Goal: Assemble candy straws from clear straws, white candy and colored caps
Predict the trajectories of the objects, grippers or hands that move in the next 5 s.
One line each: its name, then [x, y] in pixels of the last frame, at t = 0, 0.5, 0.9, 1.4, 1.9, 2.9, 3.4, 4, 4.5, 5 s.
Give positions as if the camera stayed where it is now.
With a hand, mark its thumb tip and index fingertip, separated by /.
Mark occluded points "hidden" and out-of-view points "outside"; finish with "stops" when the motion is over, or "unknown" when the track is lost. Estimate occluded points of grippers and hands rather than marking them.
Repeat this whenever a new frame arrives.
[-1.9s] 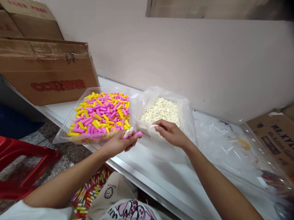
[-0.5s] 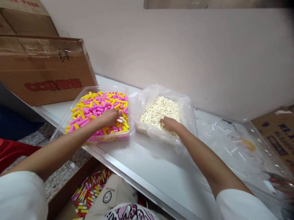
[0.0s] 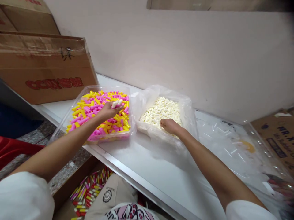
pink candy holder bunch: [117, 105] [127, 133] [131, 135] [136, 145] [141, 149] [138, 148] [135, 148] [143, 158] [143, 153] [142, 142]
pink candy holder: hidden [140, 132] [142, 141] [152, 147] [153, 154] [153, 150] [153, 150] [159, 159] [157, 157] hidden
white candy stick: hidden [149, 135] [155, 142] [159, 150] [161, 159] [164, 152] [162, 154] hidden hidden hidden
clear plastic tube: hidden hidden hidden hidden hidden [175, 152] [172, 154] [166, 163] [166, 162] hidden
left hand: [124, 108]/[122, 111] [139, 134]/[142, 128] [145, 135]/[144, 132] [151, 144]/[147, 150] [154, 150]/[151, 154] [155, 149]/[148, 156] [152, 149]/[145, 158] [155, 159]/[154, 162] [154, 154]/[152, 158] [140, 145]/[143, 138]
right hand: [163, 124]/[163, 127] [150, 135]/[149, 134] [155, 144]/[154, 142] [162, 153]/[159, 151] [163, 159]/[161, 159] [174, 155]/[174, 150] [169, 163]/[170, 155] [166, 162]/[163, 162] [165, 162]/[162, 159] [211, 154]/[208, 147]

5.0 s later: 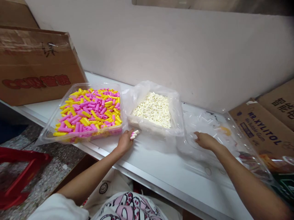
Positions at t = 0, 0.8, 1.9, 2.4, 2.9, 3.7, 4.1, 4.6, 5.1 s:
pink candy holder bunch: [134, 135] [135, 146] [135, 164] [132, 144] [129, 148] [135, 145] [130, 143] [137, 163] [134, 144]
pink candy holder: hidden hidden [140, 156] [133, 137] [131, 138] [131, 138] [131, 138] [131, 138] [138, 139]
pink candy holder: hidden hidden hidden hidden hidden [139, 146] [140, 145] [145, 152] [135, 140]
clear plastic tube: [194, 136] [168, 133] [144, 156] hidden hidden hidden hidden hidden hidden
clear plastic tube: hidden hidden hidden hidden [200, 117] [170, 128] [147, 143] [149, 150] hidden
left hand: [132, 138]/[135, 131] [135, 145]/[135, 147] [134, 158]/[139, 155] [128, 144]/[133, 135] [133, 149]/[134, 151] [142, 145]/[141, 151] [140, 144]/[140, 152] [142, 154]/[139, 156] [131, 143]/[135, 131]
right hand: [196, 140]/[193, 134] [169, 135]/[169, 137] [145, 151]/[149, 163] [157, 119]/[156, 121] [196, 117]/[200, 117] [172, 132]/[168, 127] [153, 146]/[148, 143] [147, 143]/[151, 156] [191, 131]/[192, 131]

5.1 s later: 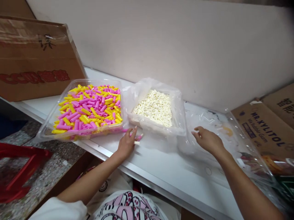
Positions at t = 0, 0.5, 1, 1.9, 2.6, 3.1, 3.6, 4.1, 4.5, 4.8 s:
pink candy holder bunch: [136, 142] [133, 143] [137, 145] [141, 146] [132, 134] stops
pink candy holder: [139, 137] [143, 131] stops
pink candy holder: [136, 138] [127, 128] stops
yellow candy holder bunch: hidden hidden hidden hidden hidden hidden [124, 127] [133, 137] [134, 129] [119, 113]
white candy stick: hidden hidden hidden hidden hidden hidden [142, 120] [137, 137] [138, 126] [122, 113]
left hand: [132, 142]/[137, 129] [137, 148]/[134, 151] [141, 147]/[142, 146] [139, 147]/[137, 147] [101, 109]/[103, 110] [108, 117]/[110, 117] [122, 122]/[121, 127] [131, 132]/[129, 140] [135, 132]/[135, 132] [120, 117]/[119, 119]
right hand: [194, 131]/[195, 131] [197, 138]/[197, 140] [162, 146]/[157, 141] [155, 145]/[156, 144] [149, 118]/[146, 112] [155, 123]/[154, 123] [145, 121]/[141, 119] [140, 139]/[137, 141] [151, 127]/[148, 121] [156, 112]/[155, 114]

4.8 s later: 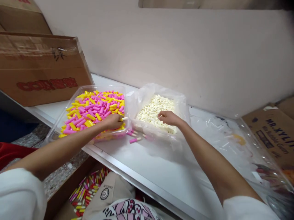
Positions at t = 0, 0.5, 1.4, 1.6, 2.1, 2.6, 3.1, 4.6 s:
yellow candy holder bunch: [123, 119] [113, 109] [134, 152] [128, 134] [120, 123] [115, 124] [130, 145] [119, 120]
left hand: [123, 123]/[122, 124] [118, 119]/[120, 114] [143, 153]/[138, 159] [131, 137]/[130, 136] [120, 127]/[116, 128] [125, 127]/[121, 132] [140, 152]/[134, 156] [130, 124]/[125, 128]
right hand: [160, 118]/[159, 119] [155, 118]/[154, 117] [143, 146]/[144, 151] [148, 139]/[147, 136] [165, 128]/[164, 128] [153, 119]/[151, 122] [146, 142]/[148, 145] [146, 118]/[146, 116]

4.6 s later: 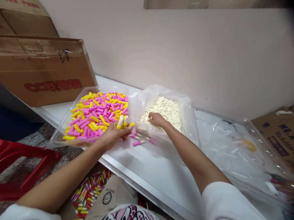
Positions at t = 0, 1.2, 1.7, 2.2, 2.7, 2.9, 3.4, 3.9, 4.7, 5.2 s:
yellow candy holder bunch: [123, 123] [146, 159] [149, 156] [142, 157] [143, 172] [146, 191] [145, 157] [135, 152] [141, 159] [145, 182]
yellow candy holder: [132, 125] [168, 182] [176, 175] [169, 180] [166, 196] [167, 198] [149, 153] [146, 152] stops
yellow candy holder: hidden hidden hidden hidden hidden hidden hidden hidden [153, 165] [155, 172]
clear plastic tube: hidden hidden hidden [171, 156] [166, 169] [165, 174] hidden hidden hidden hidden
left hand: [134, 128]/[129, 131] [158, 166]/[151, 166] [160, 164]/[153, 166] [155, 163]/[146, 166] [151, 175]/[149, 176] [150, 176]/[151, 176] [140, 155]/[147, 148] [143, 154]/[140, 157] [153, 166]/[146, 170] [144, 169]/[151, 166]
right hand: [150, 120]/[149, 118] [159, 158]/[156, 158] [200, 143]/[200, 143] [176, 163]/[168, 156] [168, 174]/[163, 171] [163, 167]/[172, 187] [220, 154]/[221, 152] [222, 148]/[220, 147] [171, 162]/[166, 156] [158, 163]/[160, 168]

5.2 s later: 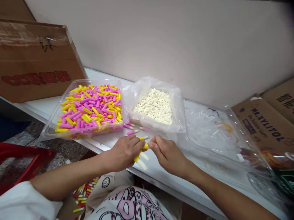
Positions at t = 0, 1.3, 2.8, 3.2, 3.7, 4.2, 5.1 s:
yellow candy holder bunch: [139, 161] [129, 144] [140, 162] [133, 139] [138, 147] [140, 143] [143, 152]
yellow candy holder: [146, 146] [142, 137] stops
yellow candy holder: hidden [133, 142] [152, 149] [136, 131] [132, 136] stops
left hand: [138, 150]/[144, 148] [138, 144]/[133, 149] [148, 152]/[145, 150] [132, 135]/[134, 126] [139, 150]/[139, 150] [140, 146]/[142, 142] [142, 155]/[140, 154]

